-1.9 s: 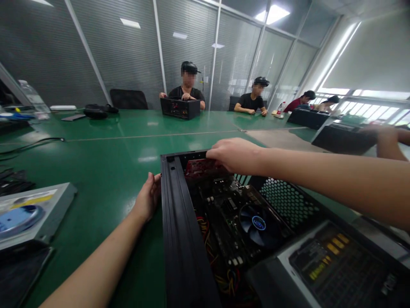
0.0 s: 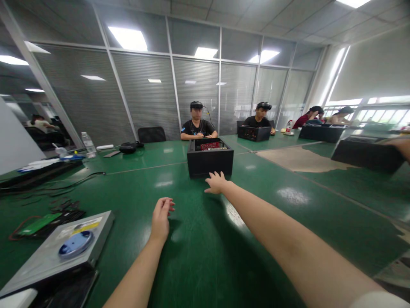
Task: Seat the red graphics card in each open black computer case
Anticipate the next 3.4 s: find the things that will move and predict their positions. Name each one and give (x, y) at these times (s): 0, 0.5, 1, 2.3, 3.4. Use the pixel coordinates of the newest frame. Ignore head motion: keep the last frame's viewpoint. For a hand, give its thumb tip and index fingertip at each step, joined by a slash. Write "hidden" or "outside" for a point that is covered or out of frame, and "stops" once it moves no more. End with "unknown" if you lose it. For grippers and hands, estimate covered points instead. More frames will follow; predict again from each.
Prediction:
black computer case with teal fan: (366, 155) (366, 155) (366, 155) (366, 155) (274, 155)
left hand: (169, 200)/(173, 201) (182, 202)/(182, 202) (186, 206)/(183, 205) (187, 206)/(183, 204) (190, 207)/(187, 205)
right hand: (203, 187)/(206, 179) (204, 212)/(208, 212) (220, 225)/(219, 223) (222, 228)/(220, 227) (262, 157)/(268, 147)

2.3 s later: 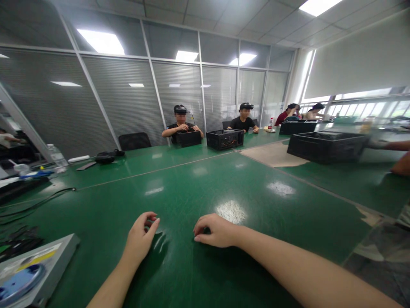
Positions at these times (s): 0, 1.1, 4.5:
black computer case with teal fan: (328, 147) (253, 155) (224, 251)
left hand: (160, 220)/(158, 217) (165, 221)/(163, 218) (149, 210)/(169, 211)
right hand: (197, 241)/(196, 239) (242, 158)/(247, 148) (201, 221)/(195, 209)

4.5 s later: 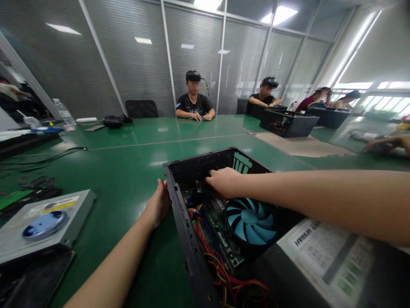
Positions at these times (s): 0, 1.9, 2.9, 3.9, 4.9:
black computer case with teal fan: (259, 231) (269, 254) (211, 108) stops
dark blue graphics card: (204, 186) (213, 185) hidden hidden hidden
left hand: (165, 178)/(183, 182) (138, 181)/(149, 180) (158, 182)/(162, 183) (172, 185)/(172, 185) (169, 185)/(173, 184)
right hand: (215, 196)/(210, 184) outside/(259, 275) (206, 208)/(210, 207) (242, 183)/(237, 188) (274, 162)/(243, 169)

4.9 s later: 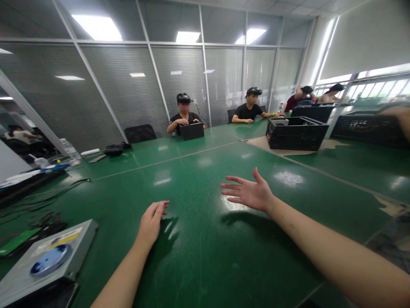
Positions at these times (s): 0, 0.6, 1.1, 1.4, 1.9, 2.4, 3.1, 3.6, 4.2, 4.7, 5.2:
black computer case with silver power supply: (297, 133) (297, 133) (297, 133) (297, 133) (297, 133) (297, 133) (254, 150) (221, 157) (217, 160) (227, 234) (229, 257)
left hand: (163, 204)/(169, 203) (160, 204)/(163, 200) (167, 206)/(168, 204) (168, 206)/(169, 205) (169, 207)/(170, 207) (168, 207)/(171, 206) (170, 207)/(172, 208) (168, 205)/(170, 208) (163, 204)/(166, 206) (153, 202)/(157, 202) (160, 202)/(162, 201)
right hand: (254, 168)/(229, 178) (255, 168)/(230, 178) (247, 172)/(234, 186) (243, 178)/(246, 190) (238, 178)/(249, 190) (235, 185)/(247, 196) (229, 142)/(237, 139) (200, 157)/(210, 159) (196, 169)/(205, 165) outside/(195, 303) outside/(187, 297)

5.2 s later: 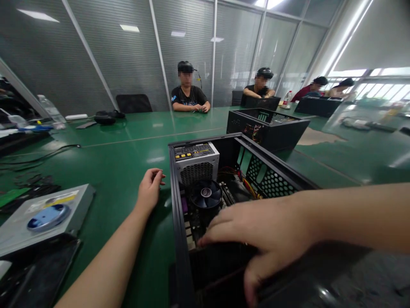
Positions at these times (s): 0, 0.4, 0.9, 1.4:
black computer case with silver power supply: (240, 210) (240, 210) (240, 210) (231, 205)
graphics card with black shroud: (224, 257) (247, 227) (235, 249) (222, 231)
left hand: (162, 173)/(163, 173) (165, 175)/(166, 174) (163, 174)/(163, 172) (131, 174)/(134, 175)
right hand: (242, 297)/(202, 253) (248, 220)/(263, 225) outside/(247, 272) (227, 276)/(239, 269)

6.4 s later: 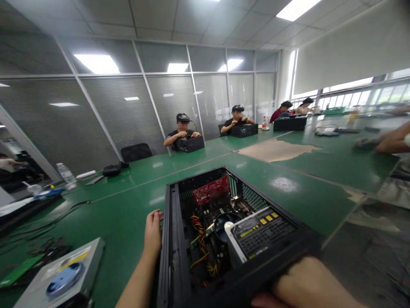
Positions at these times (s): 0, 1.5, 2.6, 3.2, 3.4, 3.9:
left hand: (157, 212)/(160, 211) (161, 216)/(161, 213) (169, 216)/(169, 216) (167, 216)/(168, 217) (167, 216)/(168, 218) (164, 215)/(170, 220)

